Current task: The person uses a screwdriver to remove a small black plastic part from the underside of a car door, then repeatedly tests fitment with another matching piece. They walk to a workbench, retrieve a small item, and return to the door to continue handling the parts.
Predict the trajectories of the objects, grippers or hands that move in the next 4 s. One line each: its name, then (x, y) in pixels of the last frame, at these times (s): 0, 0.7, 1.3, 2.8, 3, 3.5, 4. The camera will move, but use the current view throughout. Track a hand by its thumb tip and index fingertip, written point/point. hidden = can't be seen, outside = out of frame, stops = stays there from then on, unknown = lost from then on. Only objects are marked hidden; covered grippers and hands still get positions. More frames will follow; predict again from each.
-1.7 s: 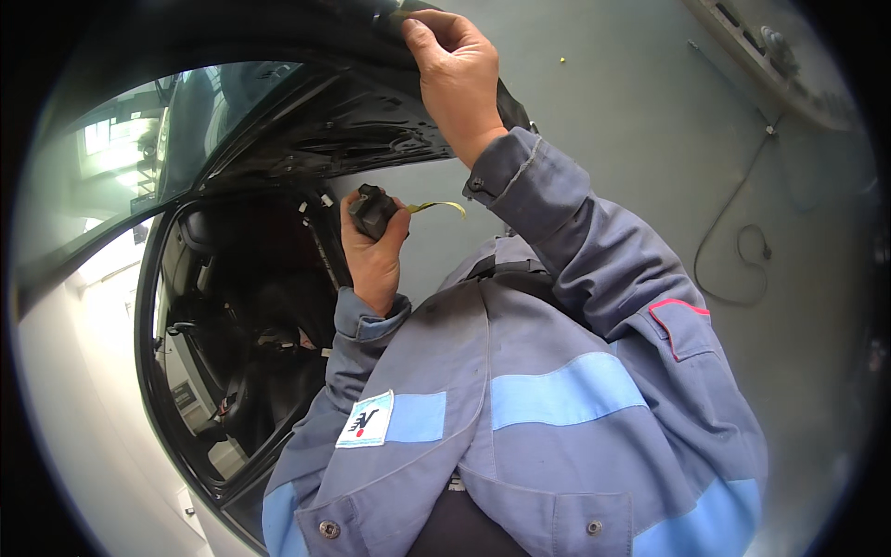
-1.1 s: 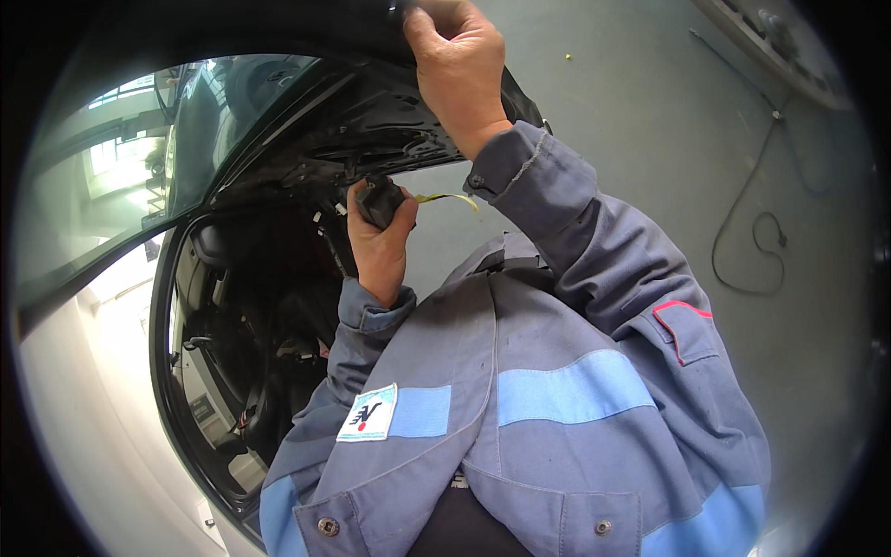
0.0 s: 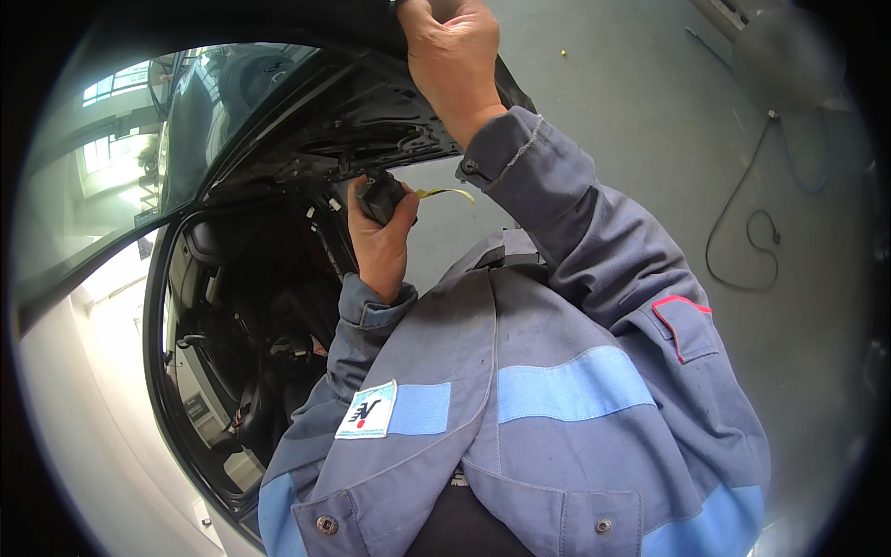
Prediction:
black rectangular block: (376, 195) (376, 192) (375, 181) (450, 161) (492, 152) (593, 133) (621, 125)
black rectangular block: (388, 203) (390, 201) (389, 190) (460, 174) (503, 165) (606, 145) (635, 137)
yellow tape strip: (447, 191) (448, 187) (450, 177) (498, 179) (534, 178) (630, 157) (661, 149)
yellow tape strip: hidden hidden (462, 24) (631, 212) (630, 210) (702, 201) (718, 187)
left hand: (413, 197)/(384, 176) (415, 197)/(390, 175) (414, 186)/(390, 164) (484, 177)/(465, 144) (525, 172)/(509, 139) (623, 153)/(606, 121) (650, 143)/(630, 112)
right hand: outside/(414, 3) outside/(438, 5) (488, 46)/(492, 52) (644, 232)/(649, 236) (658, 240)/(663, 242) (727, 224)/(732, 222) (742, 207)/(747, 205)

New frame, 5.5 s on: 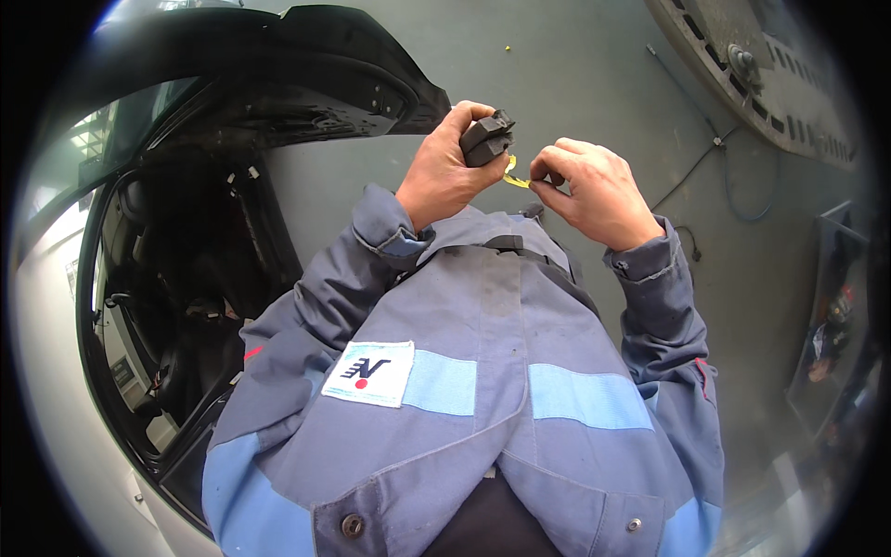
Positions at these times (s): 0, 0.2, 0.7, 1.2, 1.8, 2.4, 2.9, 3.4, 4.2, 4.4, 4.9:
black rectangular block: (482, 135) (495, 142) (522, 152) (525, 134) (472, 171) (409, 196) (351, 205) (371, 195) (579, 178) (608, 143) (686, 29)
black rectangular block: (490, 149) (502, 156) (527, 167) (534, 149) (488, 175) (421, 199) (362, 210) (380, 204) (585, 195) (614, 159) (694, 41)
yellow tape strip: (511, 164) (520, 170) (553, 167) (586, 166) (582, 187) (527, 204) (471, 202) (501, 205) (656, 231) (684, 215) (768, 127)
yellow tape strip: (518, 182) (524, 181) (551, 166) (578, 152) (585, 181) (530, 198) (474, 198) (505, 202) (644, 230) (672, 214) (757, 123)
left hand: (509, 159)/(497, 125) (518, 168)/(510, 134) (542, 182)/(537, 145) (555, 166)/(542, 128) (506, 183)/(491, 167) (430, 218)/(427, 190) (366, 228)/(369, 207) (386, 224)/(389, 194) (572, 222)/(598, 181) (608, 185)/(628, 150) (698, 58)/(699, 39)
right hand: (542, 184)/(548, 179) (543, 182)/(547, 174) (557, 187)/(559, 177) (627, 190)/(630, 186) (607, 197)/(610, 198) (530, 215)/(534, 215) (465, 223)/(469, 224) (494, 236)/(497, 238) (671, 260)/(670, 260) (706, 236)/(704, 238) (788, 138)/(788, 140)

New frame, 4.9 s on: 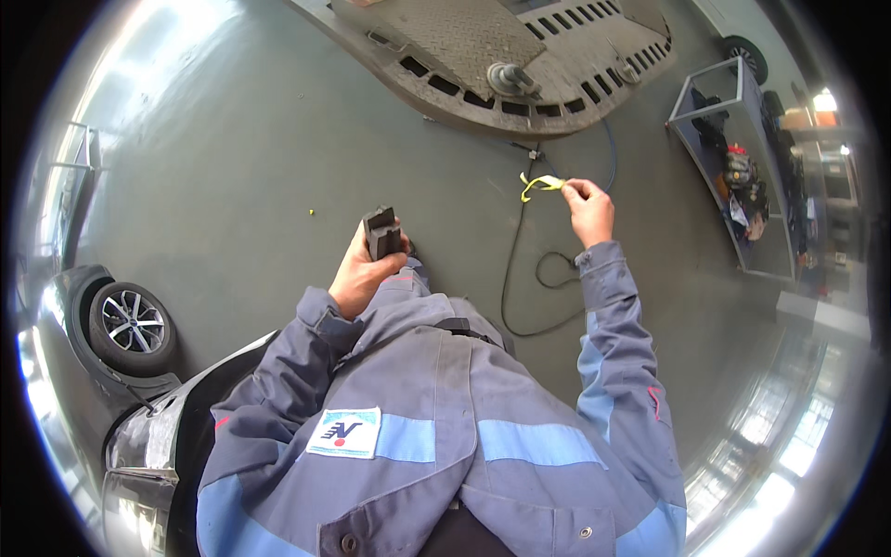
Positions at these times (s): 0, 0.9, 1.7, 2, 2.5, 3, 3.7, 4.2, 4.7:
black rectangular block: (377, 233) (368, 68) (389, 54) (374, 75) (380, 243) (396, 425) (334, 498) (312, 518) (308, 539)
black rectangular block: (391, 238) (381, 59) (399, 45) (385, 64) (378, 225) (372, 354) (291, 462) (280, 494) (293, 522)
yellow tape strip: (543, 181) (496, 10) (479, 48) stops
yellow tape strip: (529, 188) (491, 19) (460, 40) stops
left hand: (401, 262)/(397, 224) (406, 59)/(379, 54) (428, 41)/(387, 42) (412, 56)/(361, 63) (401, 211)/(353, 219) (406, 429)/(378, 402) (335, 515)/(328, 479) (313, 532)/(308, 501) (310, 549)/(311, 527)
right hand: (565, 187)/(568, 185) outside (438, 1)/(436, 5) (437, 74)/(410, 42) (431, 232)/(388, 208) (379, 325)/(366, 360) (286, 462)/(289, 451) (282, 498)/(278, 486) (296, 528)/(293, 515)

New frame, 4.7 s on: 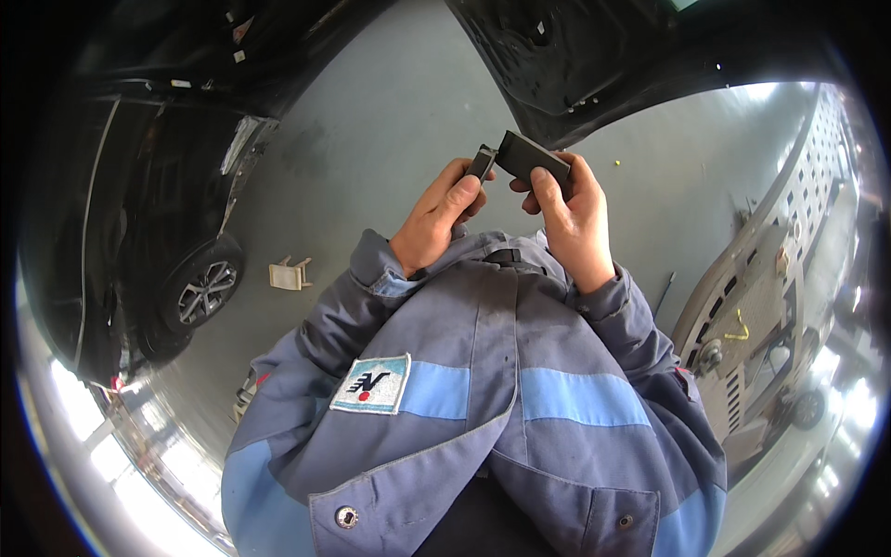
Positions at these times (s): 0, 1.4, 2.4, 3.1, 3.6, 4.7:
black rectangular block: (479, 168) (583, 108) (534, 60) (529, 60) (533, 61) (535, 55)
black rectangular block: (533, 162) (611, 163) (649, 134) (657, 114) (657, 113) (661, 108)
left hand: (470, 173)/(494, 180) (576, 100)/(577, 122) (537, 44)/(540, 73) (532, 47)/(534, 74) (535, 47)/(535, 76) (538, 41)/(540, 68)
right hand: (536, 169)/(538, 163) (618, 169)/(617, 160) (652, 132)/(643, 133) (659, 109)/(650, 113) (659, 106)/(649, 112) (669, 105)/(659, 103)

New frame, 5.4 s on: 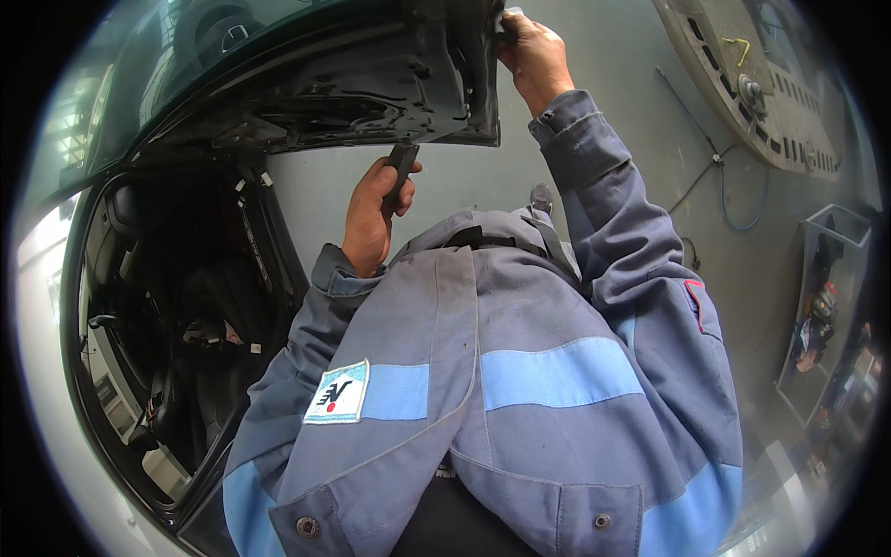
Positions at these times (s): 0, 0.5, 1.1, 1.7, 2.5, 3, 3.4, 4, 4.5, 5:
black rectangular block: (400, 171) (399, 178) (421, 179) (440, 179) (444, 162) (460, 179) (468, 188) (474, 193) (482, 200) (470, 179)
black rectangular block: (508, 25) (512, 23) (527, 110) (521, 97) (518, 153) (524, 164) (522, 166) (519, 175) (524, 154) (524, 192)
left hand: (386, 166)/(416, 170) (384, 173)/(415, 174) (413, 173)/(434, 181) (434, 176)/(448, 183) (434, 151)/(464, 160) (444, 155)/(483, 186) (454, 162)/(490, 200) (460, 166)/(493, 206) (473, 180)/(494, 214) (465, 171)/(483, 182)
right hand: (509, 15)/(501, 22) (516, 22)/(506, 27) (530, 110)/(521, 107) (530, 97)/(519, 94) (538, 153)/(513, 140) (539, 179)/(517, 152) (539, 178)/(518, 152) (532, 188)/(513, 162) (527, 161)/(523, 141) (527, 198)/(522, 186)

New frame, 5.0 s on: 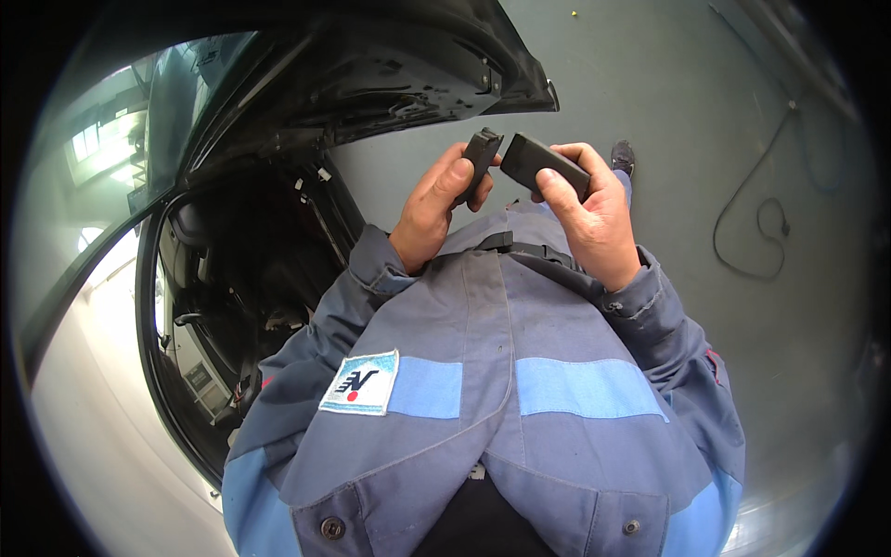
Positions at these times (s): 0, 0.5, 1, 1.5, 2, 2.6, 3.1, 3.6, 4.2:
black rectangular block: (476, 163) (394, 123) (210, 122) (247, 77) (246, 76) (248, 75) (244, 74) (229, 103) (542, 139)
black rectangular block: (543, 168) (561, 66) (545, 19) outside outside outside (507, 5) (563, 74) (556, 62)
left hand: (461, 157)/(498, 161) (388, 146)/(409, 110) (222, 136)/(200, 91) (259, 98)/(247, 61) (258, 98)/(246, 61) (251, 94)/(255, 57) (252, 93)/(246, 60) (241, 111)/(226, 75) (567, 183)/(534, 92)
right hand: (544, 177)/(542, 160) (579, 66)/(561, 46) (534, 21)/(538, 17) outside outside outside (495, 4)/(515, 22) (559, 77)/(567, 76) (586, 88)/(557, 65)

